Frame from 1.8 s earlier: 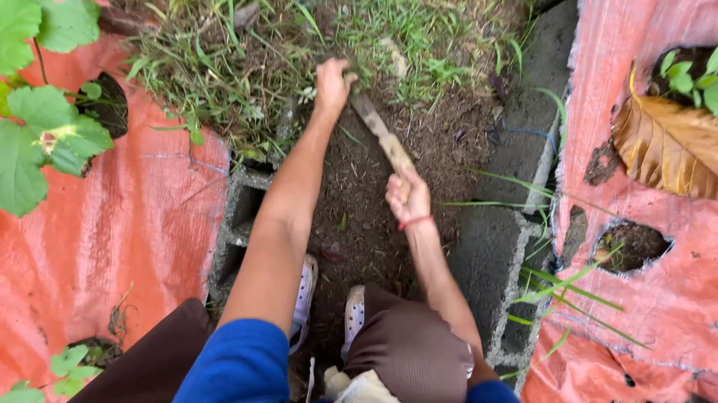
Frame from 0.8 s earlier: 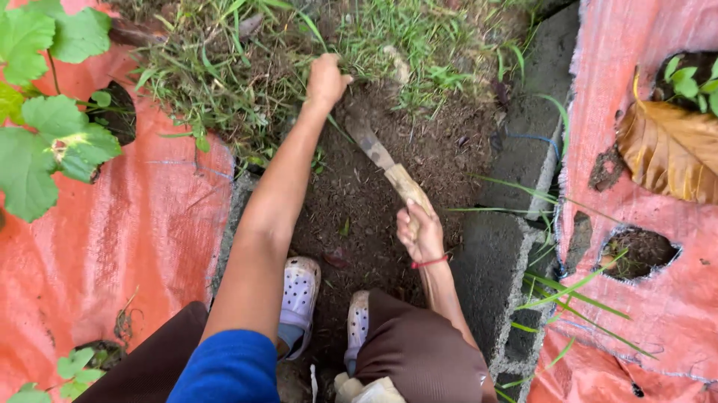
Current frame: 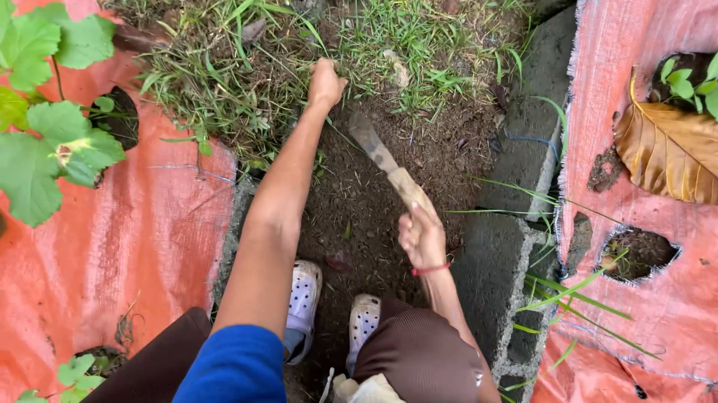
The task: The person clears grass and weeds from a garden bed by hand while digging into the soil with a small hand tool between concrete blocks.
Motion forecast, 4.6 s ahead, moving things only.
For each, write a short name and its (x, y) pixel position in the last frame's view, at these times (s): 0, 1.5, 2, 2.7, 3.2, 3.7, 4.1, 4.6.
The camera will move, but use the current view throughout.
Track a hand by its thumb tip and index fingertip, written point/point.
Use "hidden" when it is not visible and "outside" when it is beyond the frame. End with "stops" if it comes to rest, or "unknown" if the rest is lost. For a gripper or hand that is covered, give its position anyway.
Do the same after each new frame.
wooden-handled machete knife: (395, 172) (415, 184) (464, 191) (476, 204) (442, 229) (430, 230) (418, 190) (421, 177)
left hand: (345, 82)/(332, 67) (377, 126)/(374, 105) (398, 83)/(401, 74) (416, 144)/(430, 113) (426, 127)/(426, 118) (428, 129)/(428, 106) (426, 120)/(425, 97) (422, 119)/(418, 85)
right hand: (411, 202)/(411, 181) (430, 218)/(430, 203) (473, 224)/(478, 212) (473, 232)/(481, 228) (463, 269)/(442, 250) (434, 275)/(422, 273) (413, 223)/(427, 212) (420, 216)/(413, 221)

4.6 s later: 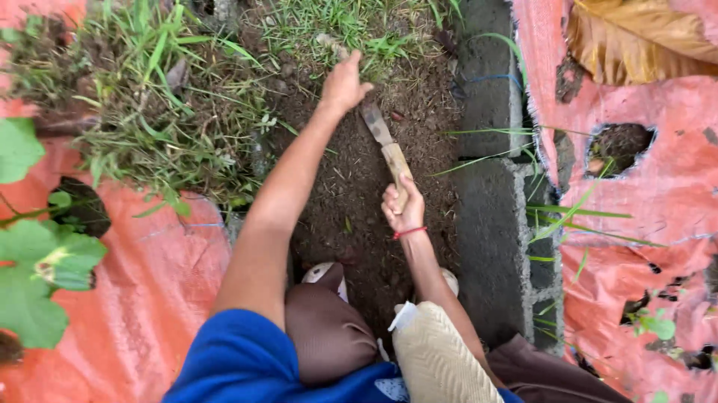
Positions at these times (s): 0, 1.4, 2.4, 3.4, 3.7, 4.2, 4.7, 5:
wooden-handled machete knife: (389, 147) (389, 142) (395, 143) (382, 159) (377, 160) (410, 162) (389, 160) (392, 135)
small clump of grass and weeds with soil: (368, 69) (355, 66) (359, 72) (344, 71) (348, 71) (338, 76) (345, 57) (360, 60)
left hand: (372, 89)/(356, 56) (364, 78)/(361, 65) (365, 76)/(360, 65) (350, 79)/(347, 75) (360, 76)/(356, 67) (343, 90)/(338, 81) (352, 75)/(345, 56) (367, 78)/(366, 64)
right hand: (401, 184)/(397, 191) (405, 168)/(389, 172) (398, 175)/(401, 179) (381, 184)/(387, 180) (381, 187)/(384, 184) (414, 188)/(413, 187) (402, 191)/(395, 190) (408, 154)/(393, 155)

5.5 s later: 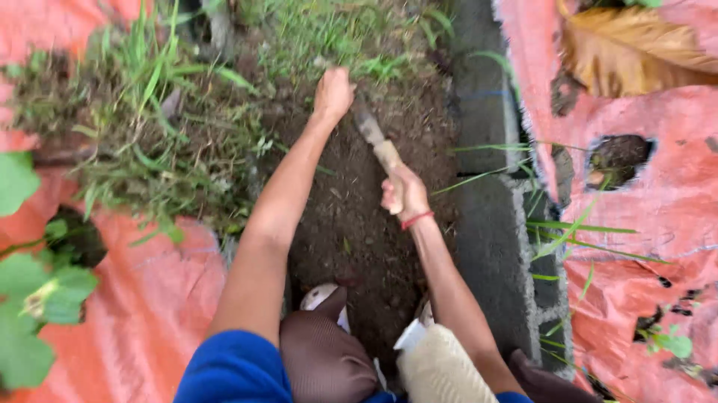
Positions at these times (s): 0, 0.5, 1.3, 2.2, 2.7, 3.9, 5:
wooden-handled machete knife: (383, 146) (391, 181) (411, 160) (424, 182) (432, 183) (437, 171) (405, 141)
small clump of grass and weeds with soil: (342, 74) (329, 97) (372, 88) (361, 102) (384, 79) (363, 126) (284, 86)
left hand: (347, 82)/(343, 72) (341, 109)/(335, 98) (384, 100)/(380, 85) (367, 112)/(359, 105) (389, 98)/(380, 89) (363, 138)/(362, 128) (317, 108)/(308, 83)
right hand: (386, 162)/(381, 159) (391, 212)/(398, 197) (431, 183)/(419, 179) (425, 222)/(443, 204) (446, 221)/(458, 200) (450, 203)/(457, 184) (423, 180)/(422, 164)

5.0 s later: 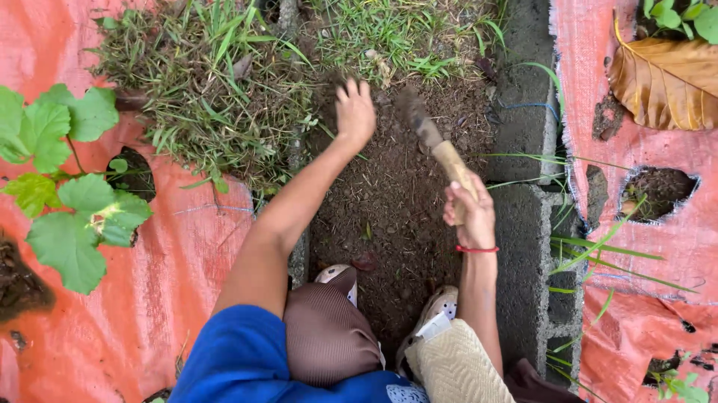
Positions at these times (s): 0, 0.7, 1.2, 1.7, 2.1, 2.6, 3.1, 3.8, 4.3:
wooden-handled machete knife: (441, 147) (379, 143) (360, 124) (381, 154) (387, 156) (390, 141) (386, 124) (376, 124) (370, 131)
small clump of grass and weeds with soil: (340, 85) (315, 39) (323, 36) (323, 43) (321, 45) (342, 61) (349, 62) (327, 52) (327, 35)
left hand: (365, 110)/(361, 86) (317, 38)/(318, 45) (323, 47)/(324, 46) (342, 51)/(337, 40) (321, 58)/(319, 51) (329, 74)/(338, 51) (349, 71)/(346, 57) (338, 63)/(325, 51) (335, 47)/(324, 34)
right hand: (452, 185)/(454, 171) (405, 169)/(392, 161) (376, 151)/(374, 139) (393, 188)/(401, 171) (404, 187)/(404, 175) (401, 173)/(407, 157) (397, 150)/(396, 142) (386, 160)/(398, 143) (379, 165)/(392, 145)

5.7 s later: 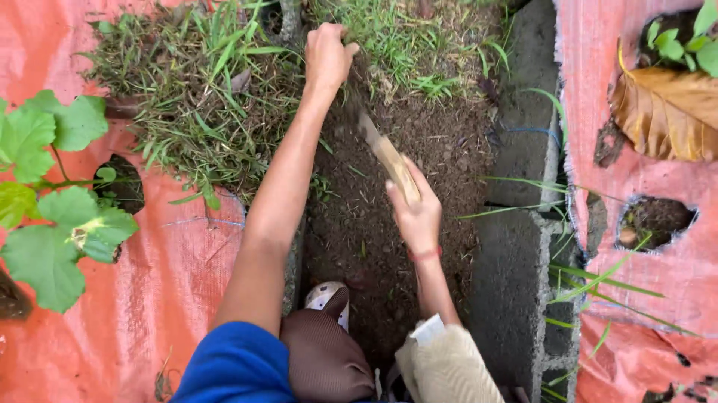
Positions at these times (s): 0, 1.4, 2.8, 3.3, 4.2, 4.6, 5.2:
wooden-handled machete knife: (380, 143) (456, 182) (466, 168) (521, 138) (433, 153) stops
small clump of grass and weeds with soil: (349, 43) (401, 147) (247, 52) hidden hidden hidden hidden
left hand: (353, 46)/(350, 31) (385, 141)/(388, 134) (211, 63)/(212, 41) (438, 71)/(425, 53) (362, 116)/(361, 105) (371, 98)/(368, 78) (372, 85)/(369, 71)
right hand: (389, 182)/(405, 160) (474, 215)/(483, 195) (474, 194)/(482, 164) (524, 165)/(530, 170) (450, 165)/(429, 168) (444, 187)/(430, 180) (455, 176)/(438, 171)

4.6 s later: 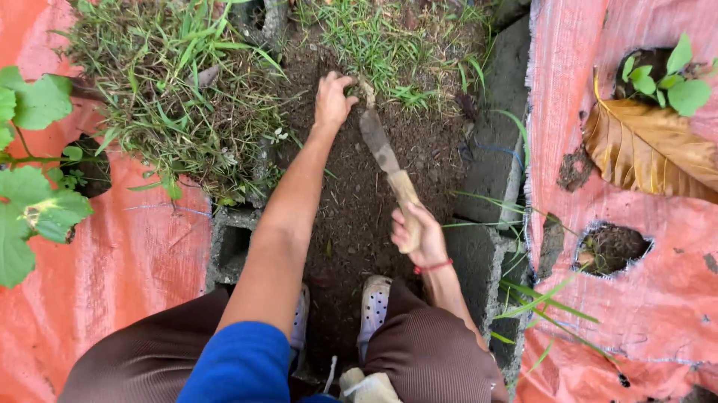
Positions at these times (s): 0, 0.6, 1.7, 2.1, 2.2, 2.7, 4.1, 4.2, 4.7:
wooden-handled machete knife: (396, 175) (400, 170) (363, 138) (384, 166) (375, 145) (372, 135) (387, 171) (389, 158) (386, 159)
left hand: (353, 101)/(352, 80) (357, 87)/(355, 73) (352, 79)/(351, 71) (332, 65)/(335, 58) (345, 78)/(347, 67) (355, 77)/(358, 69) (354, 82)/(352, 76) (351, 83)/(353, 80) (359, 88)/(352, 79)
right hand: (411, 205)/(400, 195) (423, 194)/(408, 186) (358, 154)/(358, 158) (375, 181)/(378, 184) (368, 166)/(373, 170) (364, 152)/(368, 155) (382, 187)/(378, 189) (384, 170)/(375, 172) (379, 167)/(375, 171)

